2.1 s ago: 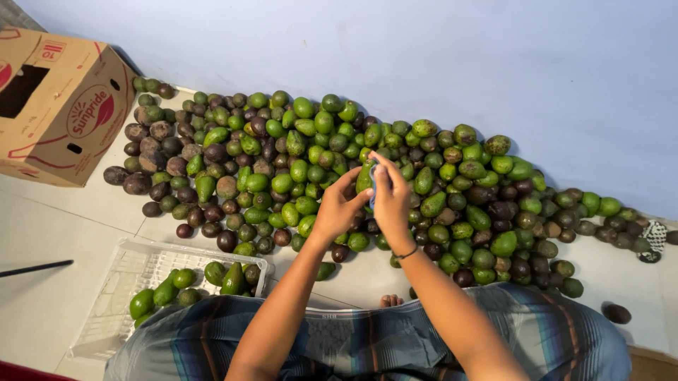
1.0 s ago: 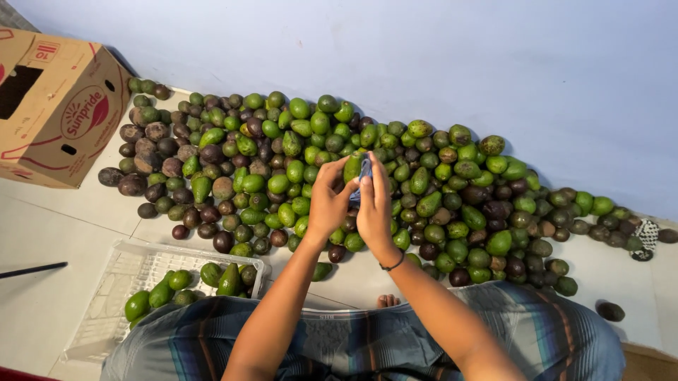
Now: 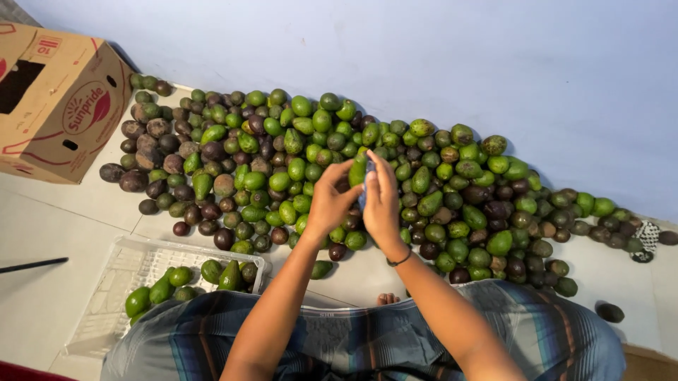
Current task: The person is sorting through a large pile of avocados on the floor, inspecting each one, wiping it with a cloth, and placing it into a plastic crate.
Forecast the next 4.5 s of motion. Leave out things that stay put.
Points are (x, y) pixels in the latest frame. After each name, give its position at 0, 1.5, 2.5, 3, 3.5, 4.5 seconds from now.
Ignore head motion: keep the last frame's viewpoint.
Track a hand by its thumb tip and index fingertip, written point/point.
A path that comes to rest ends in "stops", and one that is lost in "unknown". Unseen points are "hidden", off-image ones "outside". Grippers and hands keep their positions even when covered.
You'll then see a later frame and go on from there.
elongated green avocado: (358, 170) (376, 184) (363, 167) (368, 166) (378, 175) (366, 168)
small blue cloth: (367, 183) (378, 164) (370, 191) (382, 163) (379, 156) (378, 173)
left hand: (369, 189)/(357, 161) (382, 196)/(373, 165) (368, 179)/(360, 147) (370, 180)/(363, 150) (384, 194)/(371, 163) (373, 184)/(359, 156)
right hand: (372, 170)/(367, 149) (379, 153)/(368, 146) (380, 171)/(370, 169) (374, 169)/(380, 149) (395, 156)/(381, 147) (384, 165)/(376, 155)

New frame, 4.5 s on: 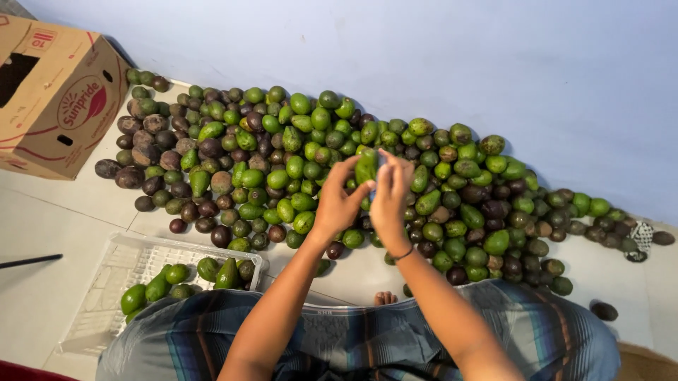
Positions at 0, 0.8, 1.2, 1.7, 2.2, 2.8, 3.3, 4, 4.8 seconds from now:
elongated green avocado: (367, 167) (378, 182) (375, 177) (373, 178) (378, 177) (383, 184) (360, 162) (354, 153) (371, 169)
small blue cloth: (378, 173) (387, 165) (386, 164) (387, 160) (388, 160) (398, 180) (374, 162) (369, 158) (373, 144)
left hand: (373, 183)/(359, 155) (380, 193)/(380, 166) (385, 191)/(372, 166) (369, 190)/(368, 168) (387, 195)/(373, 170) (379, 196)/(377, 172) (368, 181)/(356, 153) (360, 173)/(349, 145) (375, 186)/(368, 152)
right hand: (384, 164)/(376, 154) (394, 148)/(379, 140) (397, 157)/(382, 157) (390, 155)/(372, 147) (394, 159)/(380, 146) (409, 146)/(378, 157) (375, 161)/(367, 143) (359, 162)/(368, 135) (394, 121)/(355, 131)

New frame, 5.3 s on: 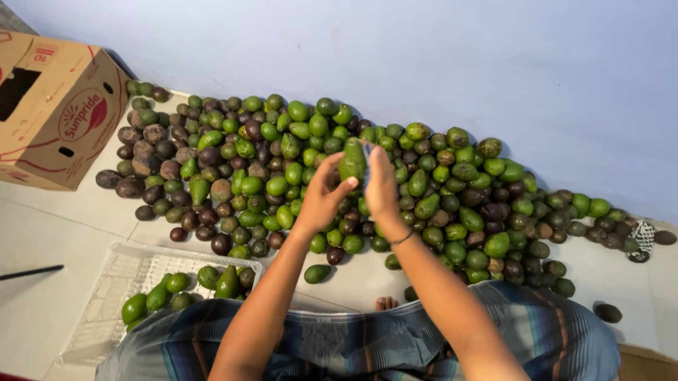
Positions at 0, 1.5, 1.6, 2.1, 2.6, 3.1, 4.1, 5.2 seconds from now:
elongated green avocado: (353, 162) (350, 168) (360, 174) (346, 177) (348, 181) (227, 295) hidden hidden
small blue cloth: (368, 162) (363, 180) (369, 164) (455, 204) (450, 220) stops
round dark green avocado: (326, 107) (326, 107) (326, 107) (326, 107) (326, 107) (326, 107) (326, 107) (341, 114)
left hand: (361, 179)/(350, 150) (365, 178)/(346, 152) (370, 183)/(356, 156) (345, 179)/(338, 167) (341, 178)/(335, 164) (259, 161)/(264, 157) (327, 269)/(322, 270) (343, 207)/(348, 207)
right hand: (370, 150)/(349, 142) (370, 167)/(361, 151) (374, 164)/(363, 151) (435, 180)/(451, 175) (352, 190)/(355, 175) (261, 284)/(257, 278) (373, 184)/(372, 186) (364, 121)/(363, 117)

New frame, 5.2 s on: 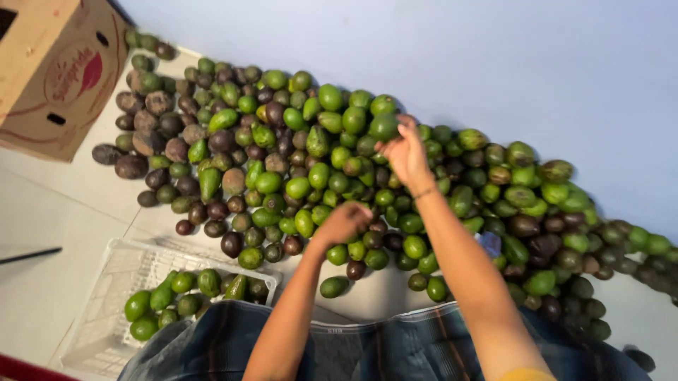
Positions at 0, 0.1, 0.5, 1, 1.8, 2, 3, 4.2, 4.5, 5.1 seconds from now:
round dark green avocado: (385, 127) (392, 154) (427, 221) (480, 272) (467, 257) (463, 251) (484, 270) (479, 276) (484, 278) (468, 262)
left hand: (365, 215)/(369, 215) (353, 194)/(355, 191) (392, 197)/(386, 172) (414, 230)/(414, 188) (407, 219)/(402, 184) (404, 213)/(397, 179) (408, 212)/(411, 185) (409, 223)/(409, 176) (414, 227)/(415, 179) (408, 219)/(407, 173)
right hand: (401, 123)/(400, 118) (401, 142)/(385, 139) (384, 215)/(404, 171) (413, 233)/(422, 189) (411, 223)/(426, 185) (412, 219)/(428, 180) (425, 217)/(435, 185) (433, 215)/(439, 207) (428, 212)/(442, 205) (441, 202)/(445, 203)

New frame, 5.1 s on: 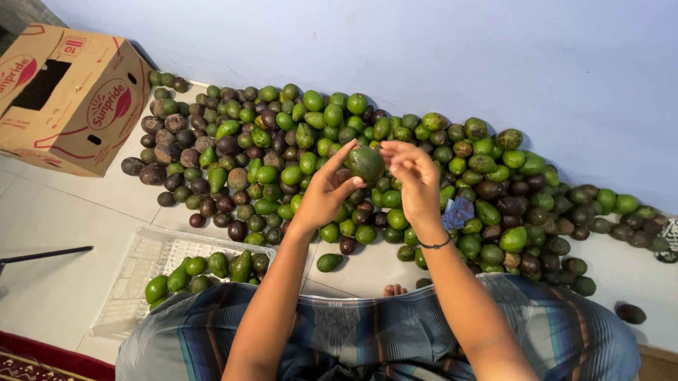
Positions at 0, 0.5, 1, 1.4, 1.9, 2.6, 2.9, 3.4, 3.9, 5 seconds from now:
left hand: (362, 179)/(357, 139) (352, 173)/(343, 136) (350, 168)/(351, 150) (352, 168)/(351, 152) (350, 167)/(351, 148) (346, 165)/(346, 147) (361, 172)/(351, 146) (349, 164)/(353, 149) (358, 169)/(352, 149) (359, 170)/(352, 153)
right hand: (389, 160)/(392, 160) (398, 160)/(386, 156) (371, 171)/(379, 151) (367, 175)/(376, 150) (383, 161)/(384, 147) (382, 163)/(380, 153) (378, 162)/(379, 146) (381, 161)/(380, 153) (377, 165)/(378, 148) (370, 170)/(376, 151)

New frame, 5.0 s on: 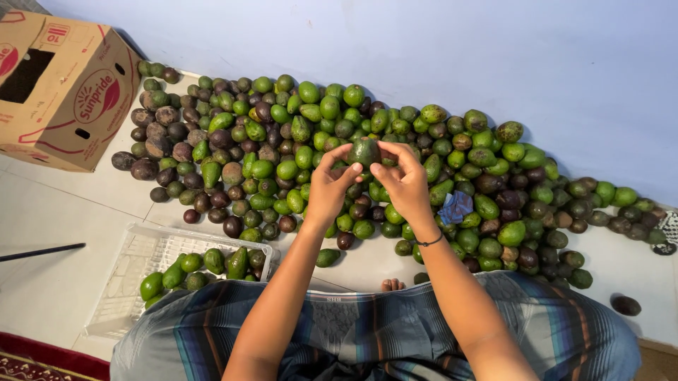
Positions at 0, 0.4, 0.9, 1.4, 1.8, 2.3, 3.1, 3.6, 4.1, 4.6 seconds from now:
small blue cloth: (457, 207) (457, 207) (457, 207) (457, 207) (457, 207) (457, 207) (457, 207) (457, 207) (458, 205) (444, 158)
left hand: (359, 164)/(352, 147) (351, 160)/(352, 147) (367, 168)/(359, 145) (369, 171)/(355, 144) (356, 164)/(355, 144) (351, 160)/(356, 144) (356, 163)/(362, 147) (371, 175)/(358, 139) (345, 163)/(349, 149) (360, 168)/(357, 145)
right hand: (371, 164)/(376, 145) (379, 160)/(383, 143) (377, 163)/(379, 143) (382, 163)/(383, 143) (378, 165)/(384, 141) (376, 169)/(382, 142) (395, 154)/(387, 146) (386, 160)/(375, 154) (427, 214)/(444, 194) (449, 156)/(459, 146)

